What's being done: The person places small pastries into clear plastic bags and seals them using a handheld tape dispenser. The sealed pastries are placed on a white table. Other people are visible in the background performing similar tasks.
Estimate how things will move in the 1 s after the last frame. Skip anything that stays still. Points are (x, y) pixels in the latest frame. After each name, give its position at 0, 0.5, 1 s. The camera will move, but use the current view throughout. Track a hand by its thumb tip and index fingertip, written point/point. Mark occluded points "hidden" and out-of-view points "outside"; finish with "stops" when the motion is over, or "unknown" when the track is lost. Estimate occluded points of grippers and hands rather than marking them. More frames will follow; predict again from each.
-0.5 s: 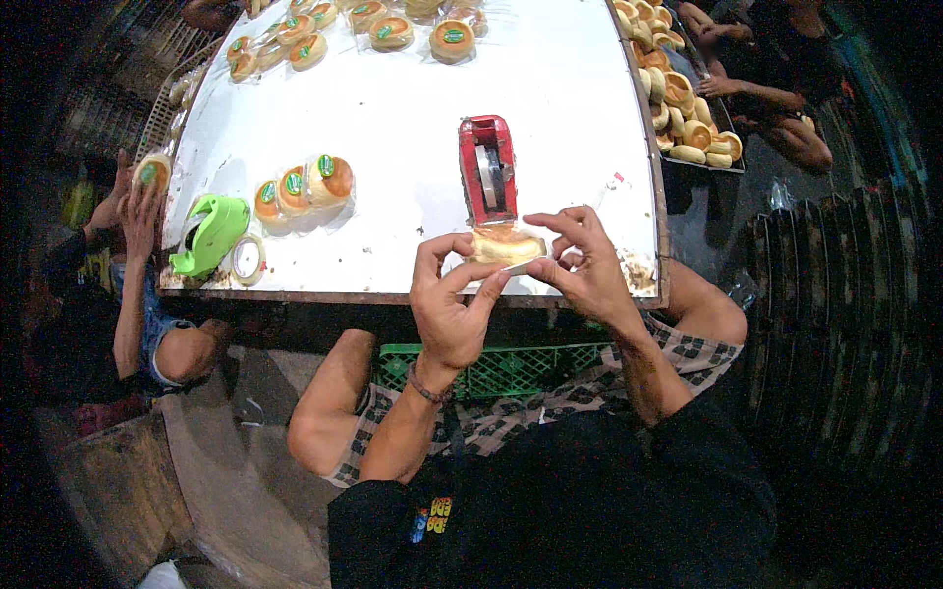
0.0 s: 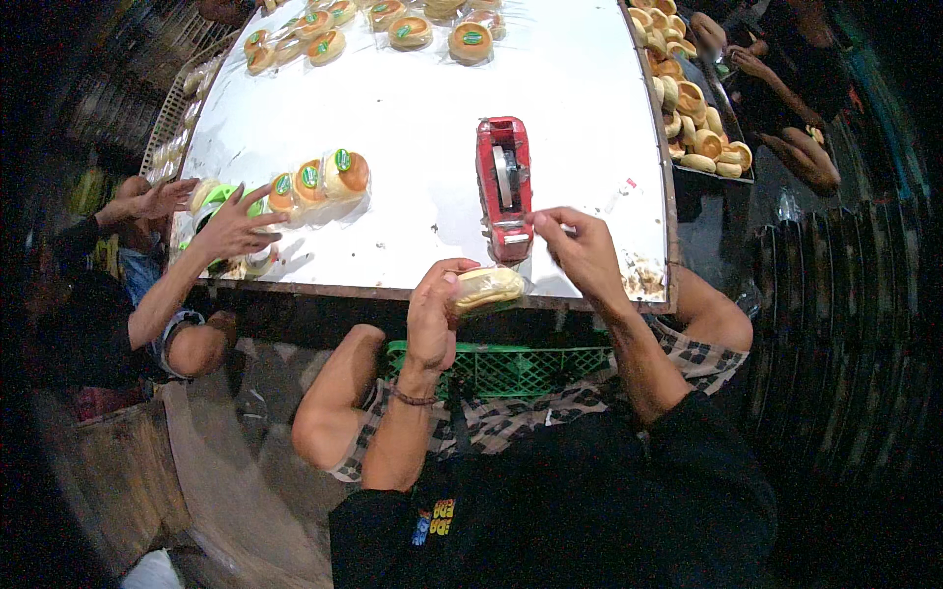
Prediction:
pastry in clear plastic bag: (486, 289) (456, 296) (452, 264)
left hand: (451, 273)/(476, 264) (418, 280)/(442, 269) (413, 254)/(433, 241)
right hand: (532, 219)/(528, 222) (519, 233)/(527, 235) (540, 291)/(528, 280)

